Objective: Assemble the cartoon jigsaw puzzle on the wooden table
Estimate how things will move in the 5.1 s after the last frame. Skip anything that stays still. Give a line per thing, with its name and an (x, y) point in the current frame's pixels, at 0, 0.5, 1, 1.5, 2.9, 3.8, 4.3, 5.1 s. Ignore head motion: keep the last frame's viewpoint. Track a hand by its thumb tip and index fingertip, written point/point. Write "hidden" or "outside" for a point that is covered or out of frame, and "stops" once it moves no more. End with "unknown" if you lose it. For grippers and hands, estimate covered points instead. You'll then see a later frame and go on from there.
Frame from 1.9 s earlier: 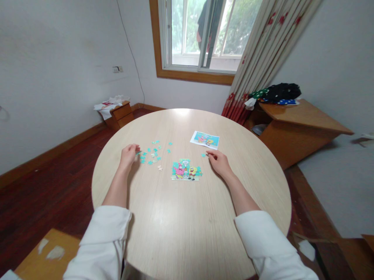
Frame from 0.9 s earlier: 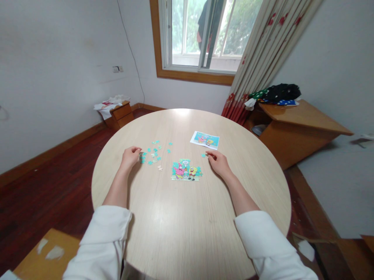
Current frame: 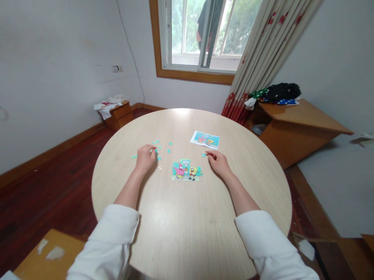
teal puzzle piece: (171, 144) hidden hidden hidden (173, 151) (186, 148) (195, 154) (195, 162)
left hand: (154, 150)/(158, 150) (175, 147)/(176, 148) (171, 150)/(172, 150) (167, 150)/(169, 149) (170, 153)/(170, 152) (186, 148)/(183, 149) (195, 155)/(191, 157) (182, 147)/(181, 152)
right hand: (209, 155)/(205, 153) (209, 156)/(204, 153) (209, 156)/(203, 154) (209, 156)/(203, 154) (202, 159)/(196, 157) (202, 152)/(199, 150) (197, 155)/(195, 155) (196, 161)/(194, 160)

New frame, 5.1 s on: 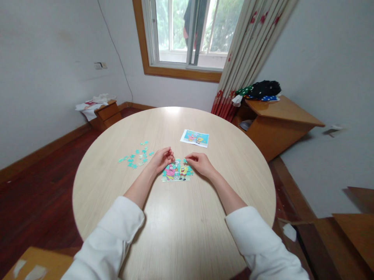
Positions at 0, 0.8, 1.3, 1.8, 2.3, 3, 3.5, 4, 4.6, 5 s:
teal puzzle piece: (185, 161) (182, 162) (182, 162) (191, 155) (190, 161) (183, 162) stops
right hand: (186, 160)/(184, 160) (183, 163)/(181, 163) (183, 163)/(181, 164) (192, 153)/(190, 153) (191, 160)/(189, 160) (185, 161)/(183, 162) (184, 162)/(181, 163) (184, 163)/(181, 163) stops

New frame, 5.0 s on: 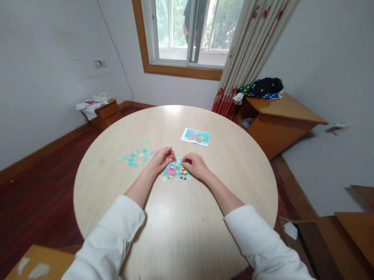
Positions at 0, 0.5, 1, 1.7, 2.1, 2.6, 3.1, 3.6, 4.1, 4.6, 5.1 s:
left hand: (172, 148)/(171, 150) (170, 145)/(169, 149) (158, 141)/(158, 145) (130, 137)/(127, 145) (102, 141)/(101, 147) (111, 149)/(110, 149) (114, 147)/(114, 148) (118, 147)/(118, 148) (127, 147)/(127, 148) (152, 153)/(152, 153) (149, 154)/(151, 155)
right hand: (182, 164)/(182, 164) (182, 163)/(182, 164) (183, 163)/(182, 164) (191, 154)/(190, 155) (196, 151)/(196, 152) (197, 152)/(196, 153) (195, 152)/(195, 153) stops

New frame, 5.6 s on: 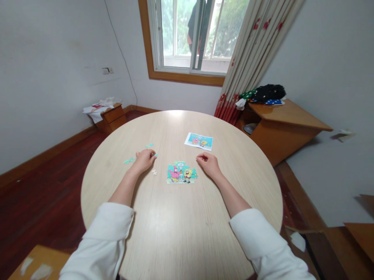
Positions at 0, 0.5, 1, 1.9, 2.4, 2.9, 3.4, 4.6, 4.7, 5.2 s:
teal puzzle piece: (155, 156) (155, 156) (148, 147) (185, 161) (190, 160) (188, 164) stops
left hand: (154, 157)/(155, 156) (152, 157)/(153, 157) (149, 149)/(149, 147) (188, 164)/(185, 166) (179, 162)/(179, 165) (188, 177)/(184, 164) (188, 176)/(184, 163) (190, 177)/(191, 170) (191, 177)/(192, 170) (188, 175)/(191, 167)
right hand: (197, 158)/(197, 159) (197, 158)/(197, 159) (197, 158)/(197, 159) (185, 161)/(184, 162) (190, 160)/(188, 159) (190, 164)/(187, 164) (190, 164)/(187, 165) (192, 161)/(188, 161) stops

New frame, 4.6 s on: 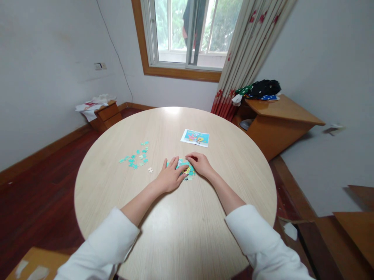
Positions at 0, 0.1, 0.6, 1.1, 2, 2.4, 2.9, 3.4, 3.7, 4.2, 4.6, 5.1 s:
bunch of loose teal puzzle pieces: (137, 156) (137, 156) (137, 156) (137, 156) (137, 156) (137, 156) (137, 156) (137, 156) (137, 156) (137, 154) (141, 151) (153, 148)
white-backed puzzle piece: (150, 170) (150, 170) (150, 170) (150, 170) (150, 170) (150, 170) (151, 169) (154, 161) (154, 162) (154, 162) (154, 162) hidden
left hand: (186, 174)/(188, 167) (187, 174)/(189, 167) (185, 172)/(187, 164) (150, 152)/(152, 150) (128, 153)/(127, 150) (146, 157)/(144, 150) (153, 170)/(153, 170) (155, 161)/(156, 162) (143, 151)/(143, 148) (154, 153)/(143, 146) (156, 148)/(148, 143) (166, 146)/(160, 142)
right hand: (188, 158)/(184, 158) (188, 158)/(185, 157) (189, 157)/(185, 157) (188, 158)/(186, 158) (188, 158)/(185, 158) (188, 158)/(185, 159) (188, 158)/(185, 159) (188, 158)/(185, 159) (188, 158)/(185, 159) (188, 158)/(184, 159) (188, 158)/(184, 159) (180, 165)/(178, 158)

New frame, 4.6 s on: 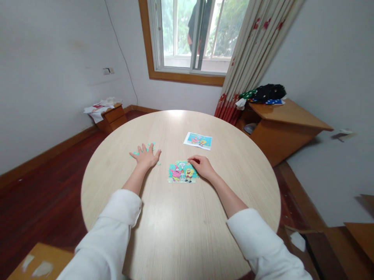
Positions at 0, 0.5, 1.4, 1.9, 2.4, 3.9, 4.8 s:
partly assembled cartoon puzzle: (182, 173) (181, 172) (169, 182) (176, 182) stops
bunch of loose teal puzzle pieces: (146, 152) (157, 150) (165, 150) (172, 153) (176, 155) stops
turquoise puzzle piece: hidden hidden (198, 157) hidden hidden hidden (187, 160)
left hand: (160, 150)/(152, 144) (169, 148)/(164, 143) (177, 151)/(172, 144) (184, 156)/(180, 150) (170, 151)/(172, 148) (166, 162)/(167, 165) (173, 171)/(167, 173)
right hand: (190, 161)/(187, 161) (183, 167)/(181, 160) (167, 183)/(165, 170) (189, 162)/(190, 156) (187, 162)/(186, 155) (187, 162)/(184, 156) (188, 162)/(183, 159)

